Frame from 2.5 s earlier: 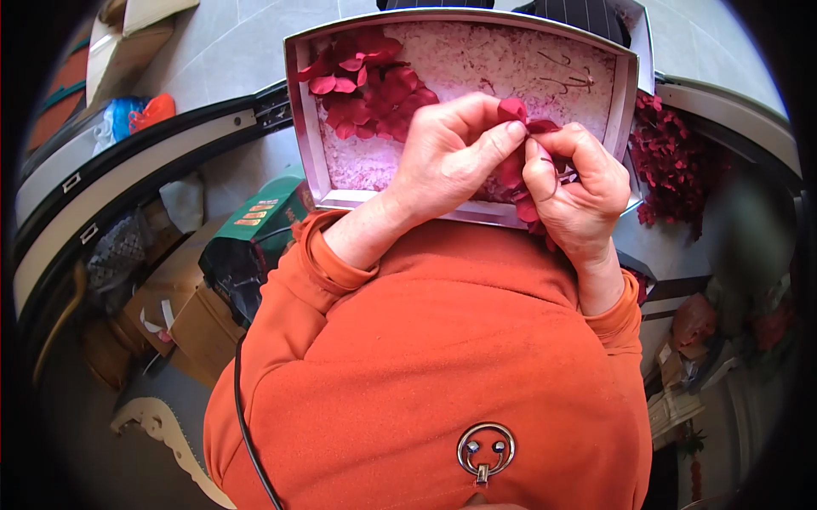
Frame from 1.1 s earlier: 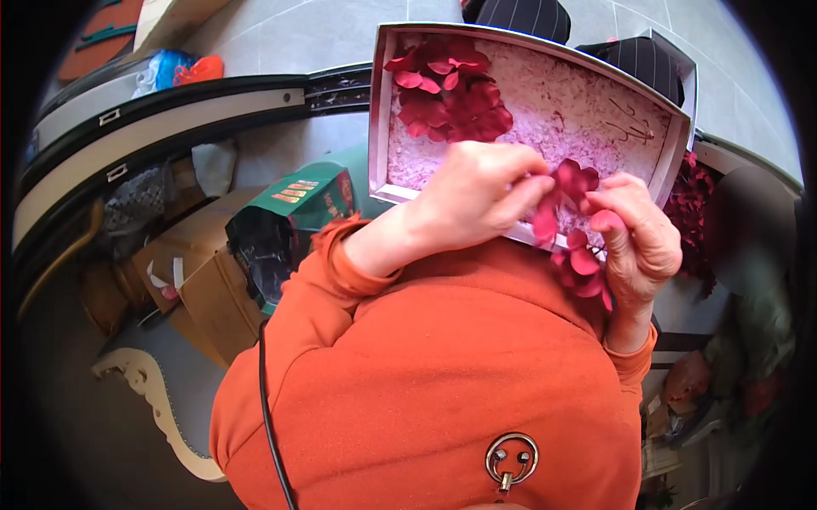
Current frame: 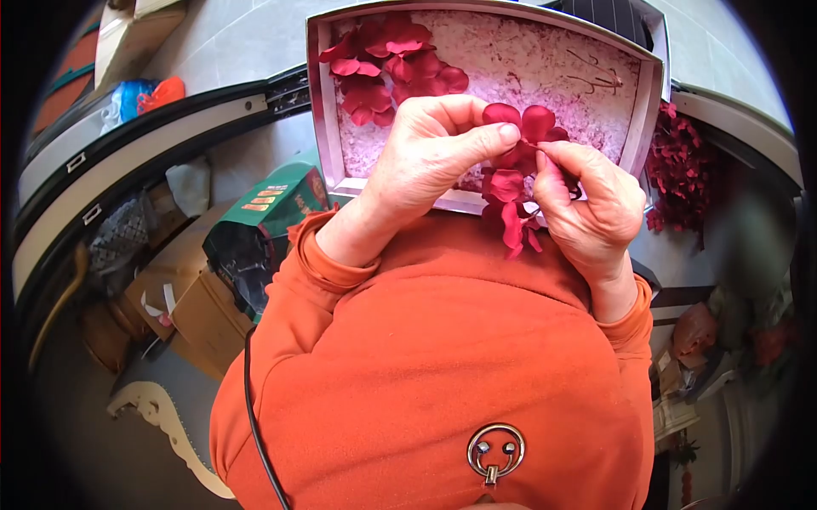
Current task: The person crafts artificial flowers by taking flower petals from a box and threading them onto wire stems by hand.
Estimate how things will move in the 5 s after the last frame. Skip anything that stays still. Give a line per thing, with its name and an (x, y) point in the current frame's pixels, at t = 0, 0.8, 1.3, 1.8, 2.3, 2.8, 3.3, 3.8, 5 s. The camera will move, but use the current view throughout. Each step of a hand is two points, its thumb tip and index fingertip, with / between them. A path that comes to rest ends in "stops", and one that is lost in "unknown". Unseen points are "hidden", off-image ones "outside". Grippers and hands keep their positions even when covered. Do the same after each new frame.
left hand: (512, 136)/(522, 129) (515, 134)/(508, 135) (518, 140)/(514, 131) (524, 139)/(523, 129) (525, 139)/(530, 127) (524, 137)/(528, 127) (526, 135)/(529, 127) stops

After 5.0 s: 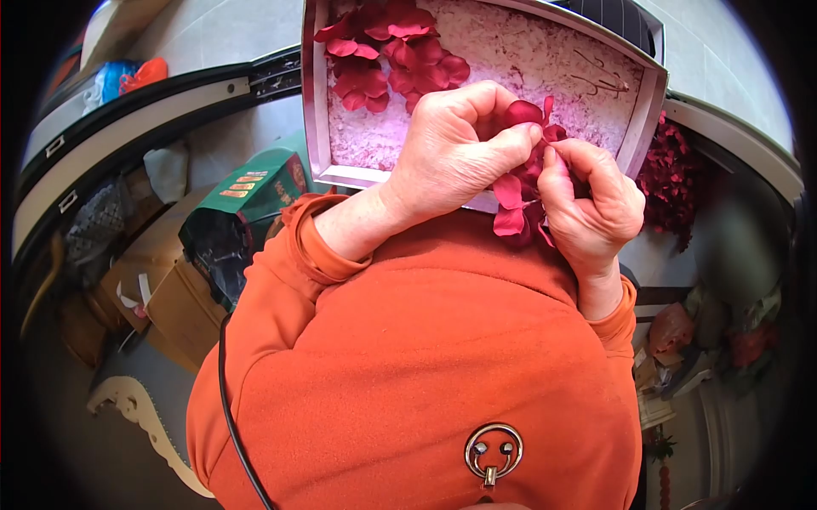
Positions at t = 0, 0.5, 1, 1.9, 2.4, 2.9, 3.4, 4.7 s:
red artificial flower sprig: (525, 184) (523, 184) (524, 183) (525, 184) (522, 186) (547, 206) (529, 231) (518, 213)
red fabric flower petal: hidden hidden hidden hidden hidden hidden (405, 53) (514, 148)
left hand: (533, 133)/(531, 126) (532, 134)/(533, 126) (529, 130)/(531, 123) (531, 129)/(533, 120) (533, 135)/(535, 125) (540, 159)/(544, 148) (402, 68)/(406, 57) (508, 155)/(519, 139)
right hand: (552, 154)/(556, 145) (550, 153)/(555, 143) (552, 148)/(554, 143) (548, 147)/(553, 140) (549, 146)/(554, 143) (555, 161)/(565, 152) (516, 189)/(521, 177) (519, 173)/(524, 169)

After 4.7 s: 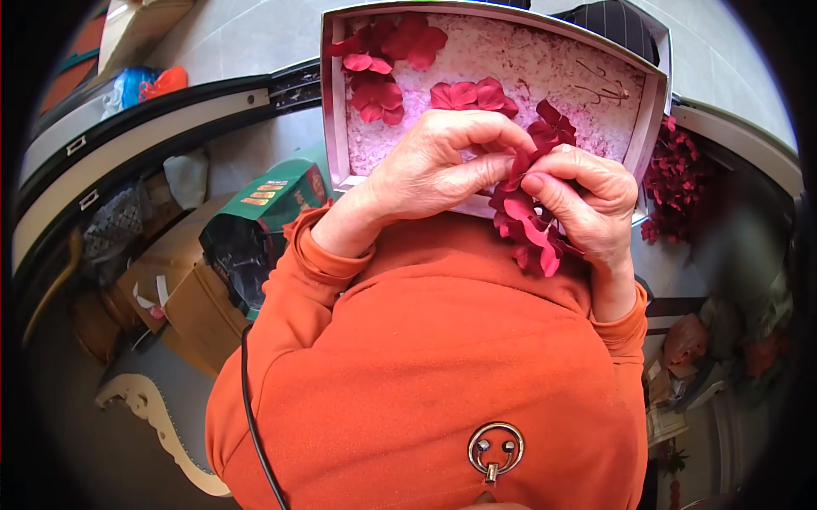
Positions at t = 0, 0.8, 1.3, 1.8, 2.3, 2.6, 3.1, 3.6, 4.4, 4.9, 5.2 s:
red artificial flower sprig: (526, 219) (529, 215) (525, 212) (519, 200) (517, 204) (518, 205) (519, 207) (517, 203) (519, 209) hidden hidden
branched wire stem: (601, 87) (601, 87) (601, 87) (601, 87) (601, 87) (601, 87) (601, 87) (601, 87) (601, 87) (601, 87) (612, 102)
red fabric flower petal: (521, 158) (535, 138) (532, 136) (533, 137) (536, 140) (538, 140) (544, 141) (538, 137) (541, 133) hidden hidden
left hand: (515, 165)/(525, 149) (524, 146)/(528, 123) (527, 147)/(532, 143) (525, 140)/(521, 143) (528, 148)/(524, 147) (526, 150)/(525, 142) (530, 149)/(527, 137) (527, 147)/(528, 139) (535, 145)/(532, 140) (581, 110)/(583, 77) (615, 102)/(624, 87)
right hand: (526, 181)/(531, 178) (534, 177)/(539, 171) (532, 175)/(539, 167) (545, 167)/(551, 155) (542, 175)/(549, 159) (539, 175)/(548, 162) (545, 165)/(547, 161) (546, 169)/(550, 161) (542, 167)/(548, 166) (753, 254)/(765, 259) (717, 269)/(719, 249)

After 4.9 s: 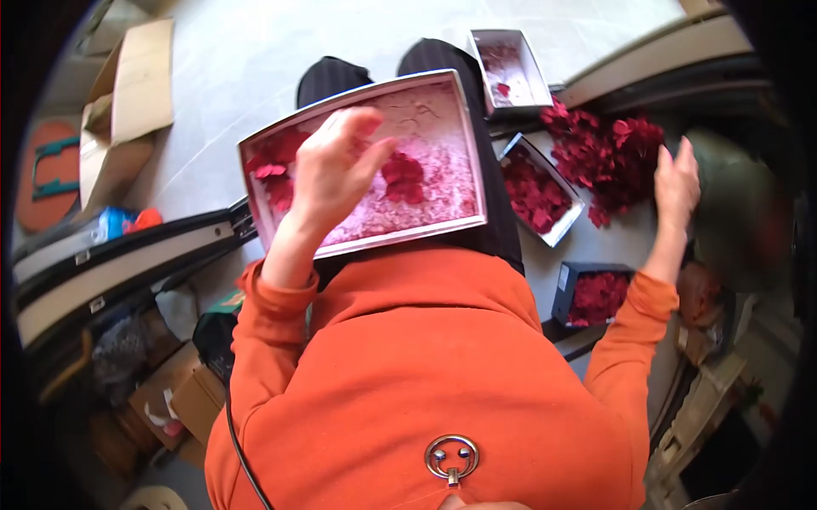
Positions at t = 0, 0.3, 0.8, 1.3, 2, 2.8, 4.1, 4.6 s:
branched wire stem: (406, 115) (419, 120) (429, 184) (437, 219) (449, 226) (401, 205) stops
red fabric flower petal: hidden hidden (390, 160) (390, 160) (398, 164) (383, 201) stops
left hand: (389, 139)/(378, 118) (420, 118)/(419, 104) (412, 223)/(424, 217) (418, 255)/(420, 245) (388, 163)/(390, 152) (367, 196)/(385, 195) (371, 196)/(386, 209) (371, 199)/(385, 204)
right hand: (666, 146)/(682, 139) (601, 173)/(594, 158) (439, 201)/(431, 189) (460, 212)/(444, 218) (446, 218)/(448, 223) (408, 196)/(398, 194) stops

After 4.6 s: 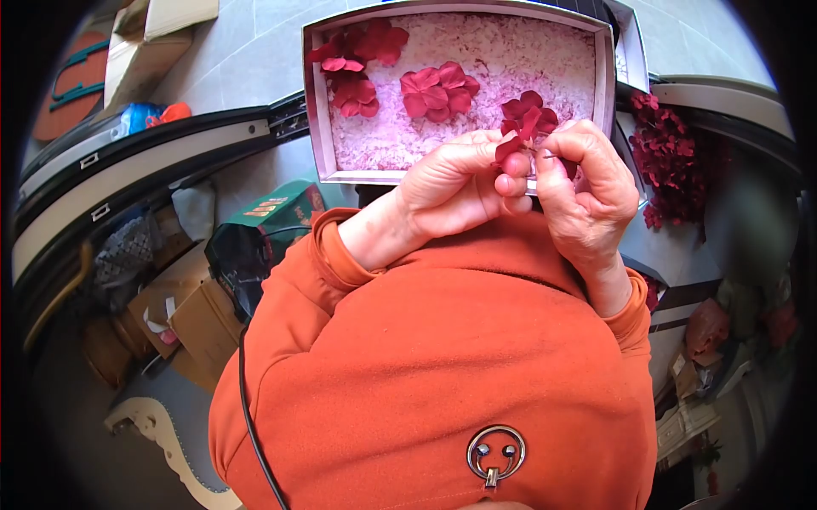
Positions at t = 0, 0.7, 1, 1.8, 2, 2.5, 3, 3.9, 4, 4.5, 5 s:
branched wire stem: (540, 161) (537, 165) (539, 165) (538, 163) (536, 162) (533, 192) (471, 166) (494, 170) (494, 171) (502, 167) (503, 166)
red fabric flower petal: (518, 142) (524, 147) (525, 148) (521, 143) (523, 147) (516, 186) (451, 162) (481, 167) (481, 168) (488, 174) (494, 184)
red fabric flower petal: hidden hidden hidden hidden hidden (425, 88) (452, 94) (484, 121) (484, 123) (491, 123) (490, 128)
left hand: (495, 134)/(511, 146) (506, 137)/(539, 140) (511, 138)/(540, 143) (510, 137)/(527, 145) (512, 140)/(527, 146) (430, 94)/(427, 86) (434, 110)/(436, 98) (476, 132)/(486, 123) (475, 130)/(484, 125) (482, 129)/(483, 132) (486, 136)/(479, 133)
right hand: (547, 149)/(544, 146) (545, 157)/(544, 148) (543, 156)/(542, 148) (542, 149)/(537, 142) (547, 149)/(541, 141) (547, 168)/(535, 170) (477, 156)/(476, 150) (500, 151)/(498, 150) (498, 153)/(499, 151) (503, 151)/(504, 147) (507, 155)/(508, 153)

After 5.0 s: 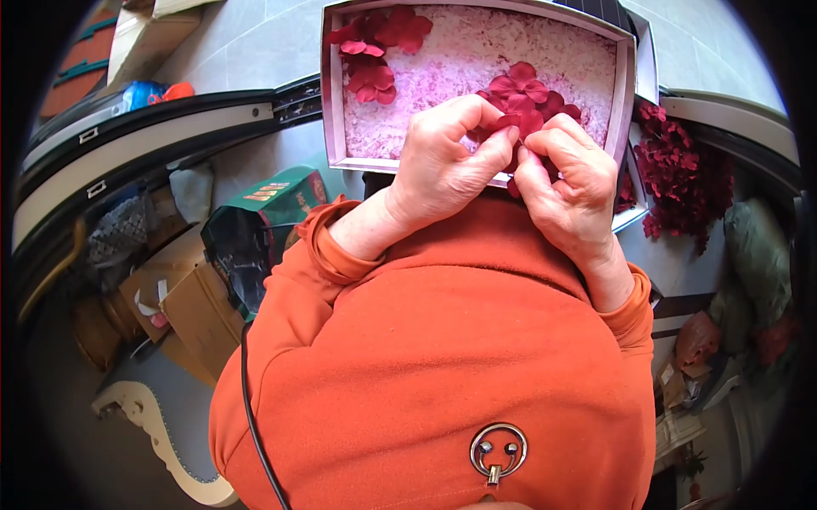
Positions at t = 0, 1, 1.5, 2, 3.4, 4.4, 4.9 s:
branched wire stem: (523, 163) (525, 158) (515, 163) (543, 207) (564, 164) (572, 158) (573, 159)
red fabric flower petal: (513, 181) (510, 176) (508, 173) (530, 211) (548, 170) hidden hidden
red fabric flower petal: hidden hidden hidden (531, 86) (540, 93) (562, 115) (563, 118)
left hand: (508, 133)/(501, 129) (506, 131)/(503, 131) (504, 122)/(503, 130) (518, 88)/(520, 79) (530, 91)/(535, 76) (560, 119)/(558, 119) (555, 126)/(549, 117)
right hand: (529, 153)/(530, 151) (526, 145)/(530, 145) (524, 166)/(515, 148) (535, 188)/(541, 184) (554, 146)/(560, 141) (569, 139)/(582, 144) (566, 143)/(577, 147)

